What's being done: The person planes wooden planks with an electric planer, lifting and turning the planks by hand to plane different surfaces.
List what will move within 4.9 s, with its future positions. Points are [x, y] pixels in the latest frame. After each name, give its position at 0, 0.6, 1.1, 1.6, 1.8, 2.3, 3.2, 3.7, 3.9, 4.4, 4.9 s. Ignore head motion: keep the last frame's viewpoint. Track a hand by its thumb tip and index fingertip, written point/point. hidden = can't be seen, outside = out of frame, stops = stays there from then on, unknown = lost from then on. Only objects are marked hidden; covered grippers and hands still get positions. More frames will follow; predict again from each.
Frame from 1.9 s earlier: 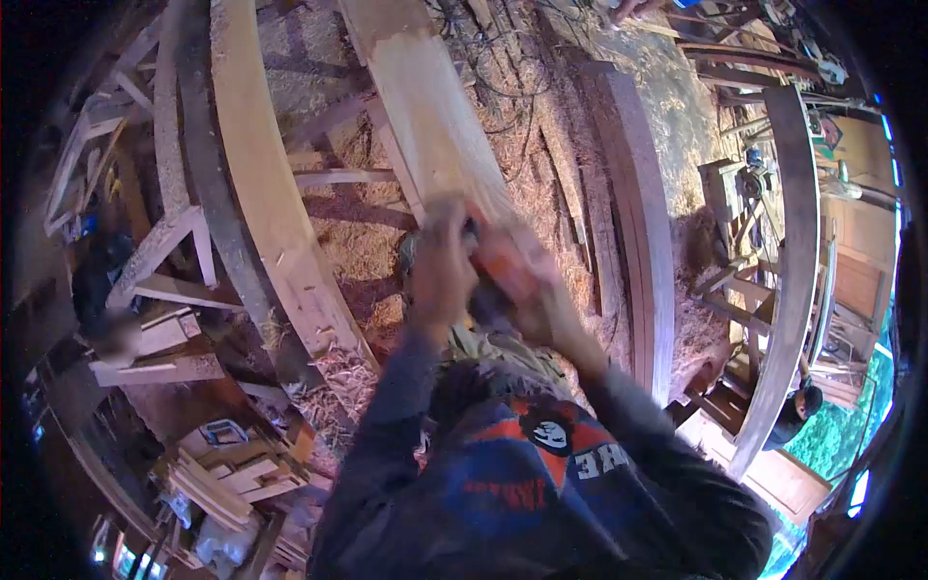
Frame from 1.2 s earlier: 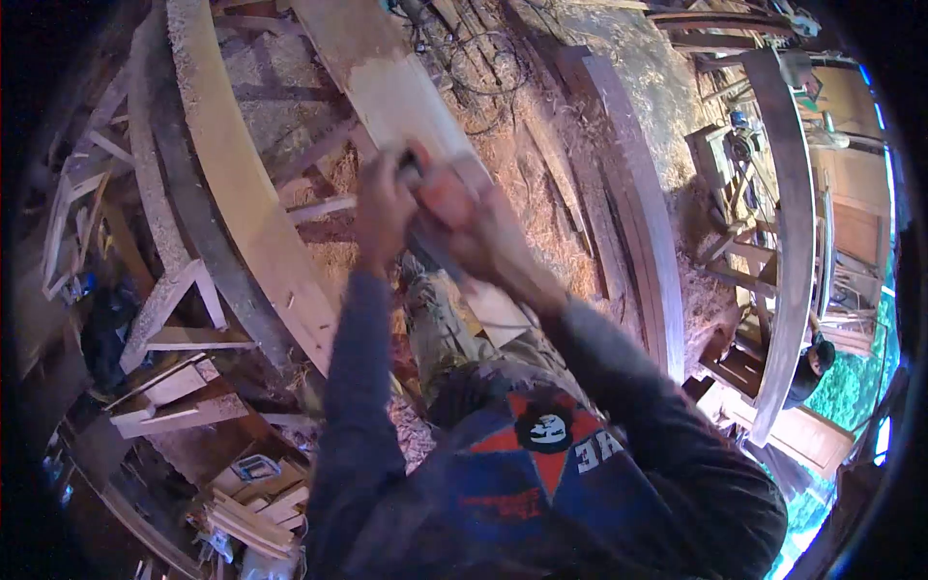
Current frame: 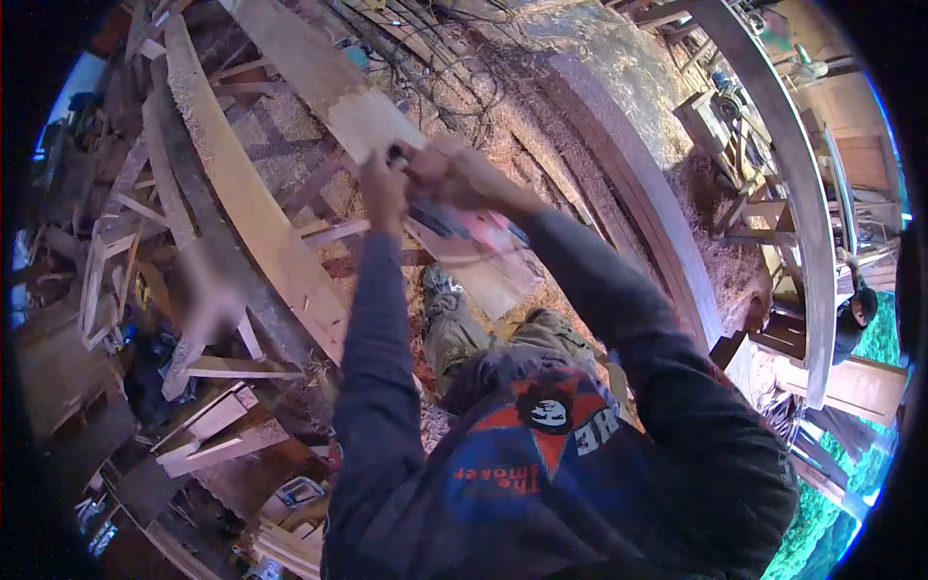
orange electric planer: [452, 206] [461, 205] [505, 181] [666, 329] [651, 322] [635, 298] [630, 305] [630, 305] [628, 305] [627, 317] [626, 322]
long partly planed wooden plank: [362, 113] [362, 113] [356, 110] [311, 66] [284, 42] [261, 47] [232, 69] [179, 113] [172, 121] [186, 120] [223, 75]
left hand: [398, 163]/[393, 146] [414, 202]/[394, 182] [466, 274]/[477, 271] [365, 314]/[389, 270] [211, 363]/[237, 254] [158, 402]/[162, 276] [138, 421]/[140, 364] [89, 437]/[79, 359] [91, 425]/[86, 358] [100, 410]/[98, 353] [86, 384]/[115, 279]
right hand: [425, 185]/[426, 181] [445, 196]/[434, 180] [498, 191]/[487, 171] [638, 304]/[632, 288] [646, 307]/[641, 292] [642, 301]/[636, 285] [639, 291]/[634, 280] [636, 296]/[637, 290] [643, 285]/[634, 287] [634, 306]/[636, 303] [632, 311]/[632, 302]

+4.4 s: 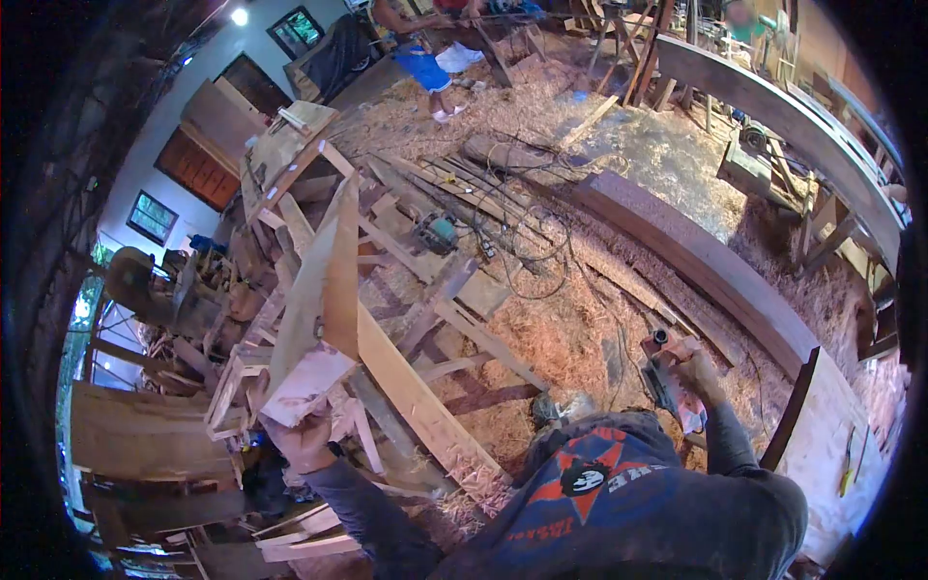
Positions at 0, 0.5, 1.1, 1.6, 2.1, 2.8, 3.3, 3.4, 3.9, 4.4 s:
orange electric planer: [671, 378] [674, 385] [694, 396] [692, 404] [682, 394] [657, 379] [657, 388] [657, 390] [643, 384] [651, 391]
long partly planed wooden plank: [322, 278] [335, 259] [358, 228] [413, 254] [408, 273] [405, 275] [406, 277] [406, 277] [417, 266] [413, 249]
left hand: [258, 392]/[267, 369] [282, 343]/[305, 318] [347, 304]/[350, 285] [484, 348]/[495, 343] [494, 369]/[483, 372] [489, 373]/[461, 379] [453, 367]/[470, 372] [445, 375]/[473, 375] [478, 359]/[500, 350] [457, 322]/[484, 312]
right hand: [674, 366]/[677, 363] [675, 372]/[675, 365] [699, 382]/[698, 369] [701, 390]/[704, 387] [688, 385]/[690, 382] [661, 371]/[656, 362] [659, 383]/[659, 375] [659, 384]/[659, 376] [648, 380]/[648, 371] [657, 382]/[656, 378]

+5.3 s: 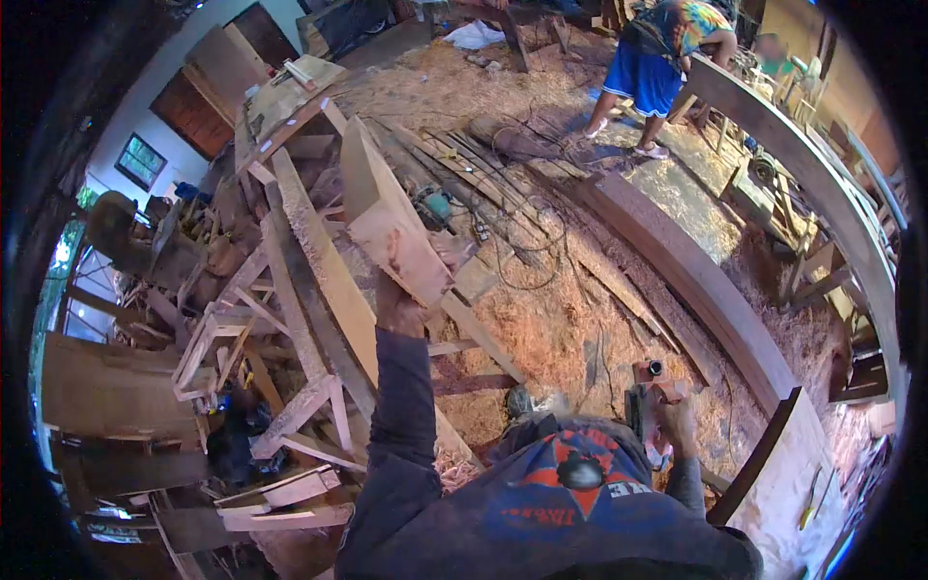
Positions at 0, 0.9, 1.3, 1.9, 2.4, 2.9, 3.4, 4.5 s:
orange electric planer: [651, 412] [651, 412] [652, 410] [653, 404] [648, 398] [657, 395] [653, 387] [458, 302]
long partly planed wooden plank: [370, 181] [364, 180] [369, 183] [405, 228] [422, 254] [424, 264] [436, 268] [437, 259]
left hand: [384, 243]/[412, 238] [371, 248]/[416, 236] [378, 260]/[422, 254] [483, 341]/[499, 343] [466, 348]/[465, 352] [493, 376]/[474, 360] [533, 401]/[533, 390] [442, 275]/[438, 268]
right hand: [658, 405]/[658, 400] [656, 406]/[660, 408] [655, 405]/[659, 401] [655, 404]/[657, 401] [654, 396]/[657, 392] [663, 400]/[666, 399] [658, 403]/[663, 398] [449, 304]/[454, 300]

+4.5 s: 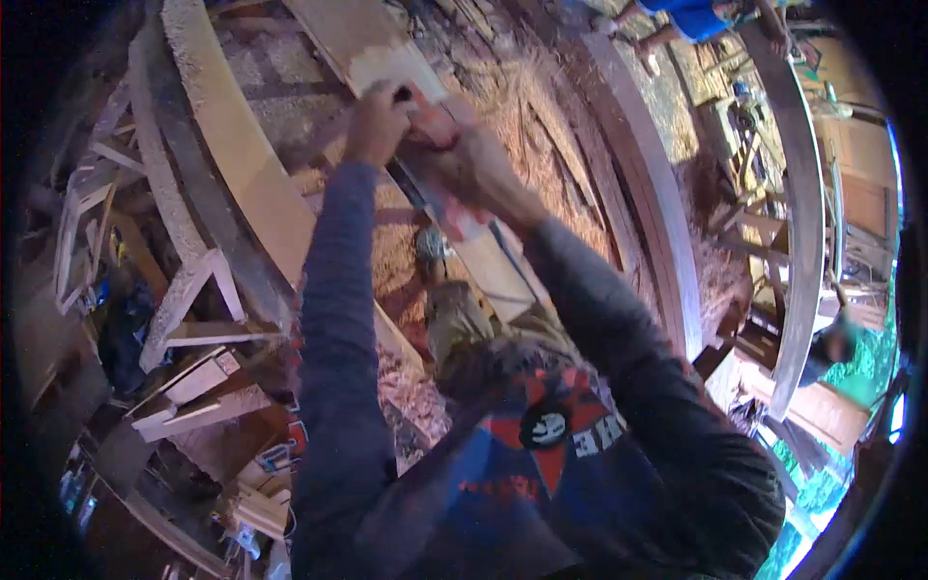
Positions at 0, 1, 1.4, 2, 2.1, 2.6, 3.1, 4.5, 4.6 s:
orange electric planer: [435, 152] [543, 298] [505, 234] [473, 232] [523, 293] [516, 283] [416, 160] [541, 299] [517, 267]
left hand: [413, 102]/[406, 89] [516, 281]/[508, 258] [461, 209]/[451, 185] [443, 195]/[443, 183] [494, 271]/[489, 256] [484, 262]/[473, 239] [375, 105]/[374, 91] [514, 277]/[502, 254] [482, 238]/[474, 214]
right hand: [425, 158]/[429, 148] [546, 337]/[547, 314] [498, 262]/[495, 227] [481, 220]/[474, 203] [528, 298]/[517, 284] [524, 326]/[518, 299] [402, 137]/[401, 130] [540, 337]/[534, 307] [512, 300]/[507, 262]

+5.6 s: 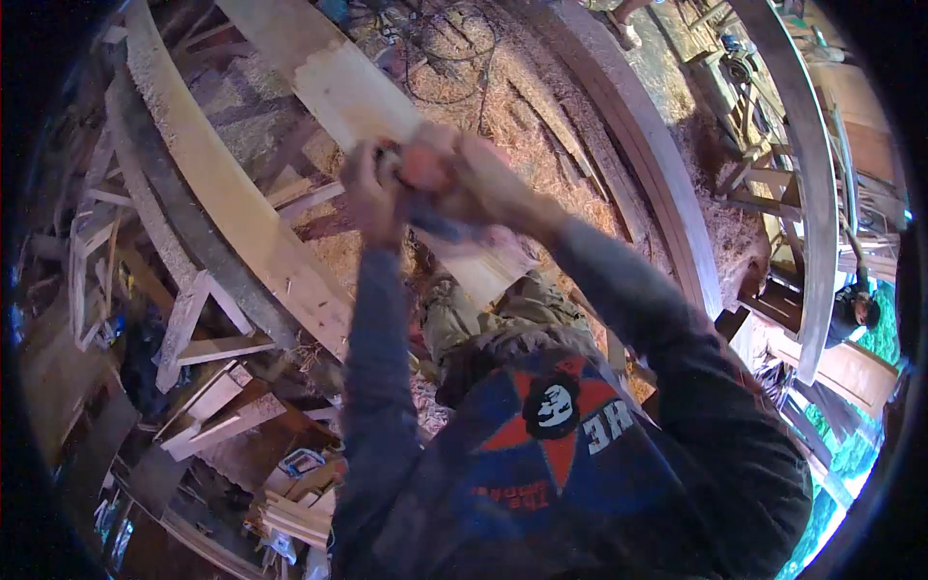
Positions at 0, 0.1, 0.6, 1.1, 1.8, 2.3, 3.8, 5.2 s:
orange electric planer: [435, 188] [397, 148] [541, 290] [395, 144] [504, 222] [428, 161] [521, 267] [387, 181]
left hand: [390, 156]/[383, 141] [353, 115]/[348, 104] [507, 271]/[494, 249] [355, 98]/[350, 86] [467, 199]/[454, 173] [377, 112]/[370, 103] [493, 246]/[484, 225] [342, 130]/[334, 123]
right hand: [416, 175]/[415, 161] [377, 134]/[376, 121] [546, 325]/[535, 291] [369, 122]/[369, 106] [502, 260]/[502, 230] [409, 139]/[408, 134] [523, 309]/[520, 273] [381, 178]/[382, 176]

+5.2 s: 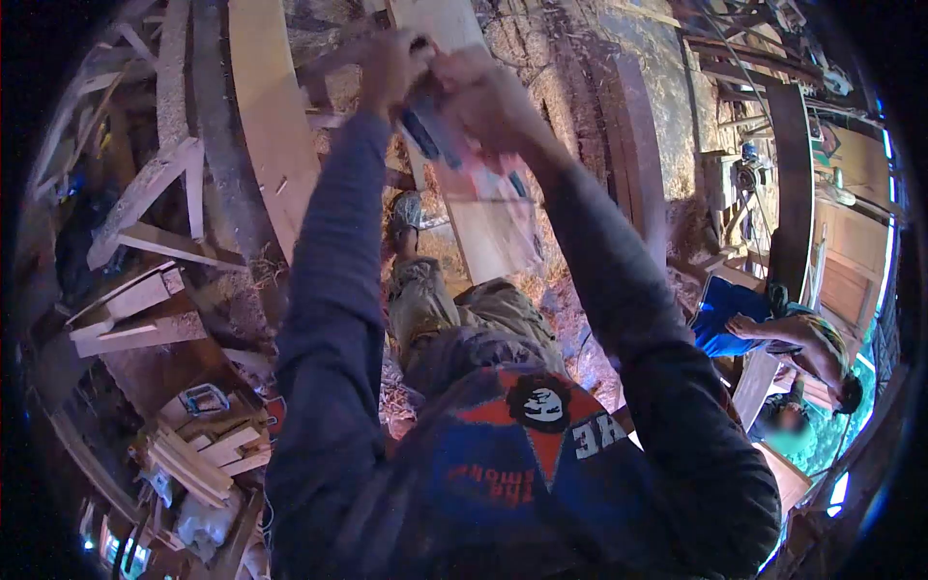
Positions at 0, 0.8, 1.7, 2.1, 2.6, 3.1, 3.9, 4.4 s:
orange electric planer: [452, 119] [431, 96] [466, 70] [541, 218] [512, 106] [561, 263] [517, 218] [450, 115]
left hand: [434, 52]/[427, 44] [408, 40]/[407, 37] [433, 16]/[429, 9] [513, 186]/[512, 169] [484, 49]/[483, 43] [531, 231]/[531, 208] [481, 192]/[472, 166] [408, 87]/[402, 65]
right hand: [455, 110]/[453, 111] [431, 90]/[436, 79] [462, 38]/[457, 39] [536, 262]/[533, 226] [521, 79]/[506, 77] [555, 311]/[549, 263] [519, 262]/[511, 231] [454, 112]/[457, 84]

